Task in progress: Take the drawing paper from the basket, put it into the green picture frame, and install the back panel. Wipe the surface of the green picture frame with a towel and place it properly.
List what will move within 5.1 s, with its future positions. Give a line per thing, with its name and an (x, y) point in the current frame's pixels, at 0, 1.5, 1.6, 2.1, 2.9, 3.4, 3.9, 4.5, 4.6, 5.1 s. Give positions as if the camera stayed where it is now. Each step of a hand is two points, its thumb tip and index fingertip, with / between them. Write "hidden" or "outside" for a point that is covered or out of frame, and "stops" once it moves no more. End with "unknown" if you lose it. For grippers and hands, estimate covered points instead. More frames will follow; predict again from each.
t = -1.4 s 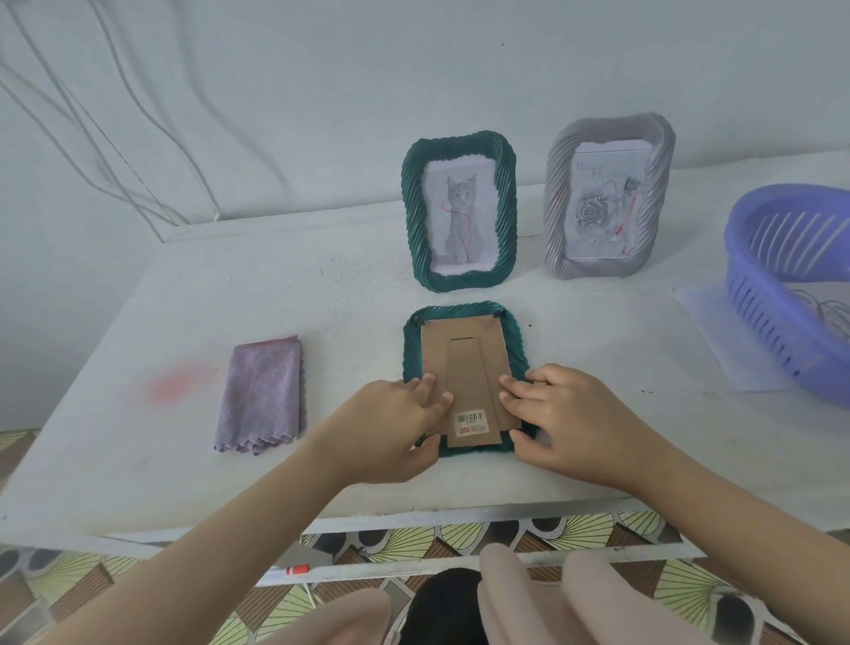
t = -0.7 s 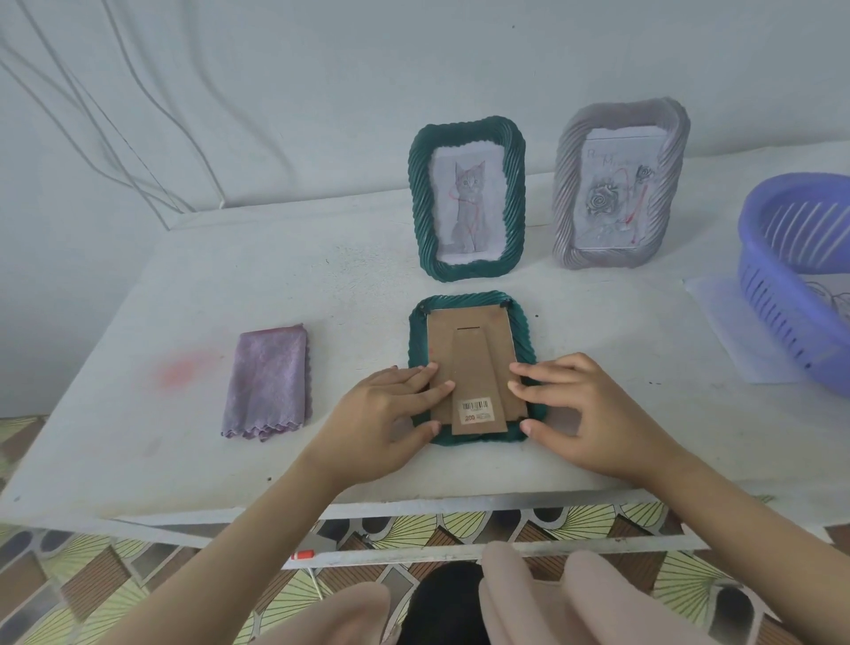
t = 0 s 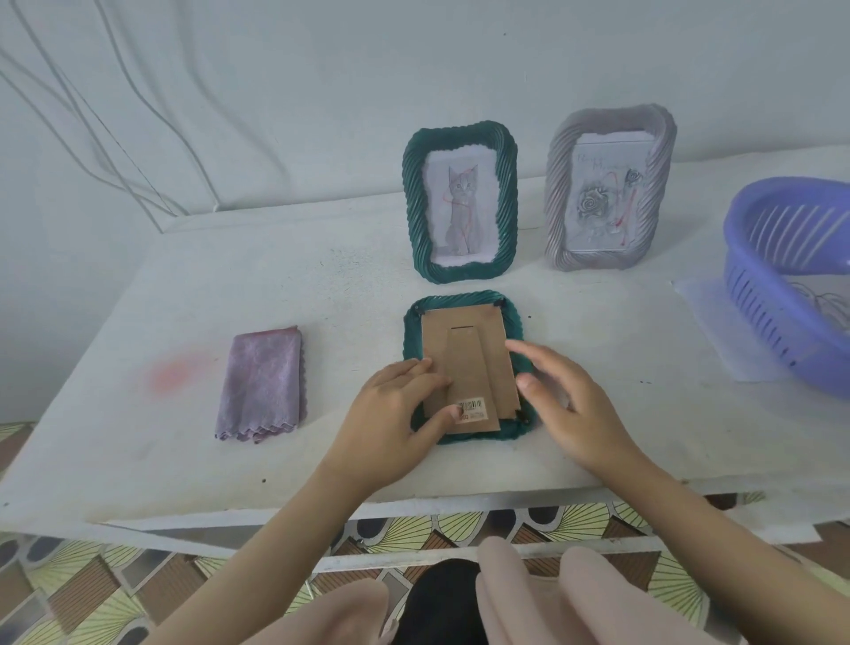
green picture frame with rose drawing: (469, 366) (457, 371) (457, 372) (465, 376) (465, 376) (449, 363) (444, 359) (446, 360) (446, 361) (439, 364)
folded purple towel: (262, 384) (262, 384) (262, 384) (266, 380) (419, 344) (472, 365) (446, 330) (467, 333) (457, 326) (459, 343)
left hand: (457, 407)/(448, 379) (409, 386)/(397, 358) (409, 387)/(398, 358) (269, 376)/(260, 342) (403, 331)/(408, 293) (438, 399)/(410, 333) (434, 419)/(409, 341) stops
right hand: (516, 373)/(500, 340) (510, 371)/(511, 341) (503, 369)/(506, 331) (502, 377)/(499, 324) (469, 340)/(485, 273) (504, 351)/(473, 314) (435, 360)/(437, 313) (473, 343)/(454, 311) (458, 332)/(444, 299) (468, 348)/(451, 313)

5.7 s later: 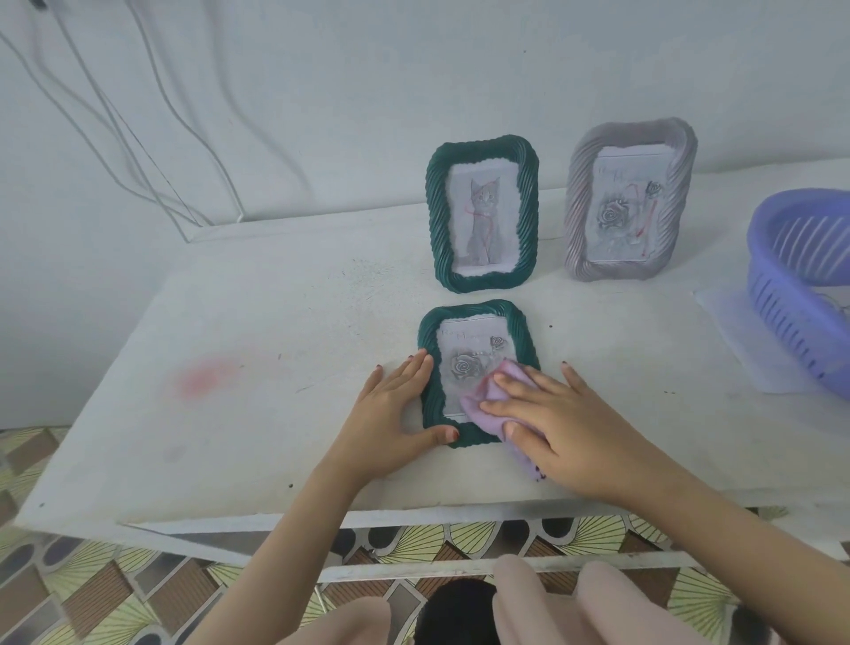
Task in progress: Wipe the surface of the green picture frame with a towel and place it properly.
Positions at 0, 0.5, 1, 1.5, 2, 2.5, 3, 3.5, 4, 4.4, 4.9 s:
green picture frame with rose drawing: (478, 372) (495, 366) (495, 366) (497, 379) (494, 372) (464, 339) (404, 302) (326, 226) (322, 226) (328, 235) (331, 238)
folded purple towel: (502, 406) (503, 406) (327, 382) (314, 387) stops
left hand: (464, 432)/(432, 346) (479, 381)/(479, 353) (298, 368)/(321, 343) (440, 394)/(427, 345) (439, 408)/(439, 343) (412, 391)/(412, 322) (355, 363)/(359, 278) (286, 284)/(264, 189) (284, 272)/(270, 185) (288, 276)/(270, 194) (406, 272)/(417, 206)
right hand: (514, 419)/(472, 393) (521, 363)/(491, 341) (522, 392)/(521, 352) (525, 394)/(516, 351) (529, 406)/(514, 342) (500, 360)/(530, 274) (443, 280)/(450, 206) (369, 193)/(358, 145) (359, 190)/(348, 158) (362, 213)/(364, 162) (510, 250)/(526, 206)

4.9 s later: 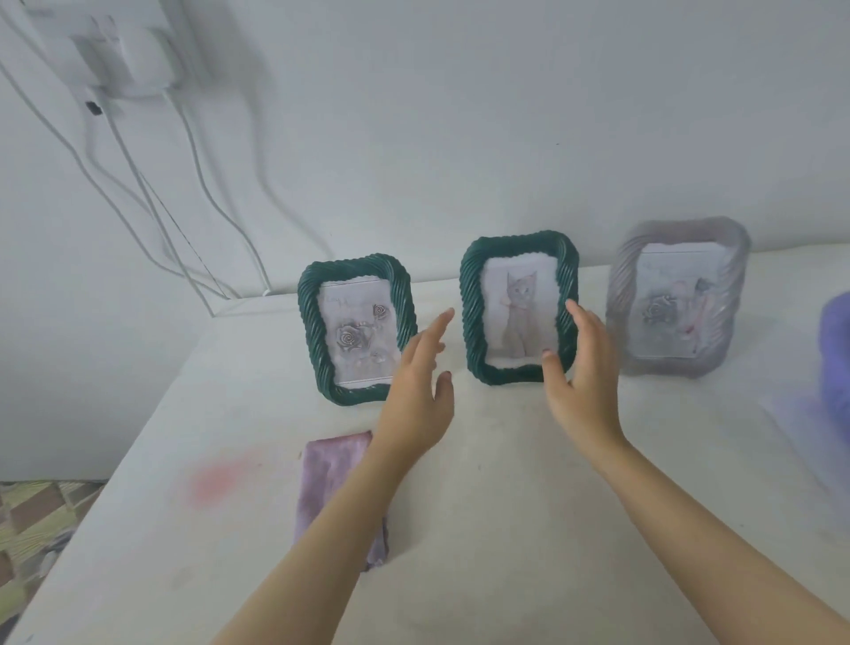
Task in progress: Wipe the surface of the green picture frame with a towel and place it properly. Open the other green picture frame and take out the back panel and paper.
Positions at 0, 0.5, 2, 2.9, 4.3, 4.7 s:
green picture frame, originally with cat drawing: (519, 307) (524, 334) (529, 492) (535, 507) stops
paper with cat drawing: (519, 310) (523, 334) hidden hidden hidden hidden
left hand: (439, 373)/(453, 309) (452, 391)/(462, 333) (471, 426)/(482, 398) (539, 557)/(468, 425) (537, 556)/(486, 414) (538, 546)/(487, 403)
right hand: (551, 350)/(566, 304) (580, 350)/(592, 301) (603, 478)/(603, 424) (538, 531)/(563, 414) (536, 536)/(551, 411) (538, 536)/(553, 409)

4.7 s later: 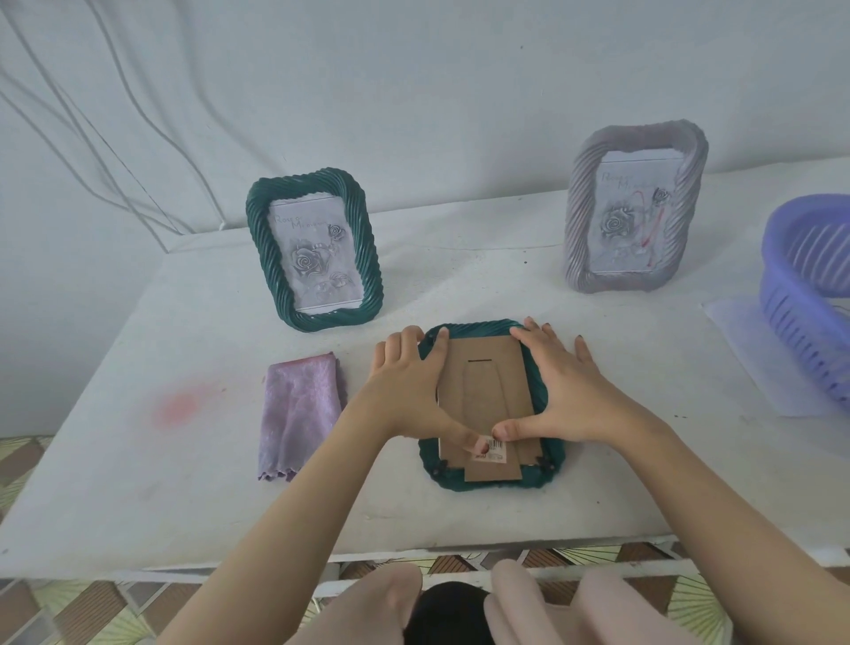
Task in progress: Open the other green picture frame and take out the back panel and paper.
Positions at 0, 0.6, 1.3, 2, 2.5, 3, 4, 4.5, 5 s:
brown cardboard back panel: (485, 404) (485, 404) (485, 404) (485, 404) (485, 404) (484, 401) (486, 388) (456, 309) (463, 267)
left hand: (489, 440)/(447, 319) (470, 493)/(449, 415) (457, 491)/(451, 460) (474, 462)/(453, 411) (486, 472)/(438, 374) (488, 469)/(446, 381) (483, 449)/(488, 399) (447, 355)/(450, 304) (452, 284)/(448, 253)
right hand: (491, 433)/(510, 322) (534, 494)/(524, 428) (540, 485)/(527, 466) (550, 448)/(532, 414) (505, 438)/(512, 387) (509, 413)/(522, 358) (520, 409)/(513, 379) (544, 408)/(532, 388) (531, 420)/(521, 395)

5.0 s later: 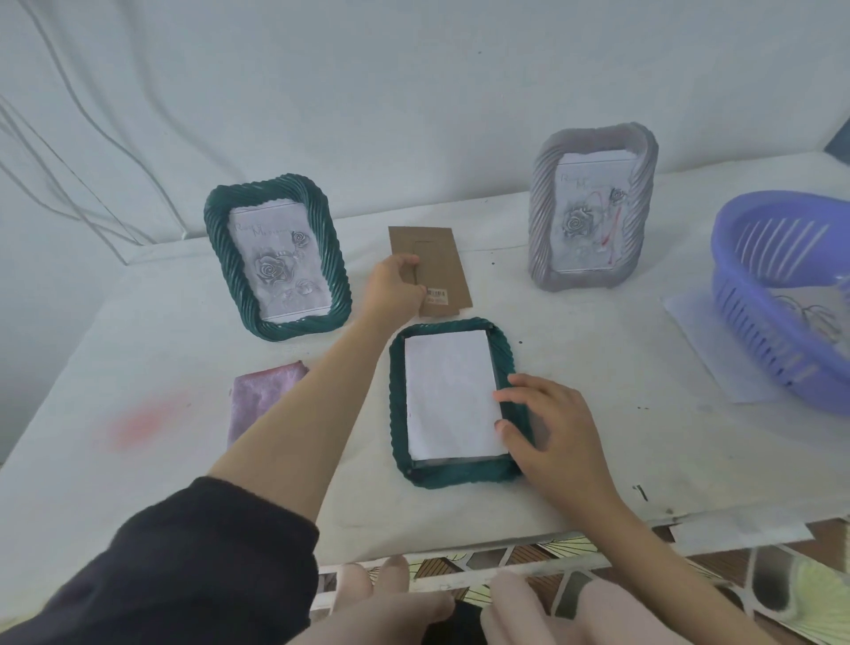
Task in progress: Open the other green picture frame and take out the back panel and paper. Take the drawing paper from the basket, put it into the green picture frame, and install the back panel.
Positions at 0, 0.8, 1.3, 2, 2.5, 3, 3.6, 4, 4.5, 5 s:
paper with cat drawing: (453, 395) (455, 398) (466, 380) (593, 348) (666, 337) (753, 334) (731, 356) stops
paper with leaf drawing: (813, 317) (813, 317) (813, 317) (813, 317) (813, 317) (813, 317) (813, 317) (813, 317) (818, 328) outside
purple plastic basket: (794, 295) (794, 295) (794, 295) (794, 295) outside outside (842, 306) (806, 296) stops
left hand: (420, 287)/(415, 257) (428, 409)/(420, 346) (441, 407)/(421, 336) (538, 366)/(556, 328) (622, 352)/(624, 318) (717, 350)/(709, 308) (718, 361)/(703, 318) (765, 288)/(743, 241) (792, 317)/(780, 268) (811, 297)/(821, 248)
right hand: (499, 420)/(490, 395) (484, 426)/(489, 376) (520, 399)/(512, 370) (682, 376)/(669, 345) outside/(845, 350) outside outside/(814, 349) outside outside outside

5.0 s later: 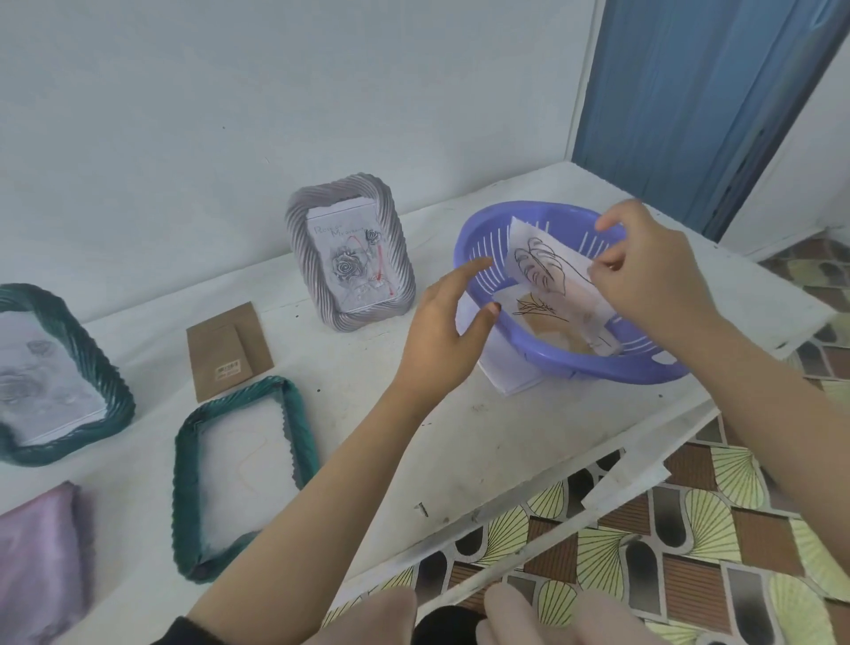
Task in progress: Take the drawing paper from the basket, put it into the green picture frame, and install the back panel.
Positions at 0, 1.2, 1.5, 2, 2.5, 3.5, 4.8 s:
brown cardboard back panel: (228, 351) (228, 351) (228, 351) (228, 351) (228, 351) (228, 351) (203, 328)
paper with leaf drawing: (555, 275) (226, 470) (236, 469) (246, 469) (254, 467) stops
left hand: (493, 300)/(491, 259) (166, 459)/(148, 443) (177, 474)/(179, 449) (207, 485)/(185, 439) (218, 485)/(205, 444) (190, 423)/(172, 394) (181, 365)/(166, 346)
right hand: (612, 259)/(601, 227) (275, 458)/(260, 446) (274, 445)/(255, 442) (272, 454)/(273, 426) (279, 453)/(276, 422) (261, 391)/(263, 366) (226, 351)/(214, 306)

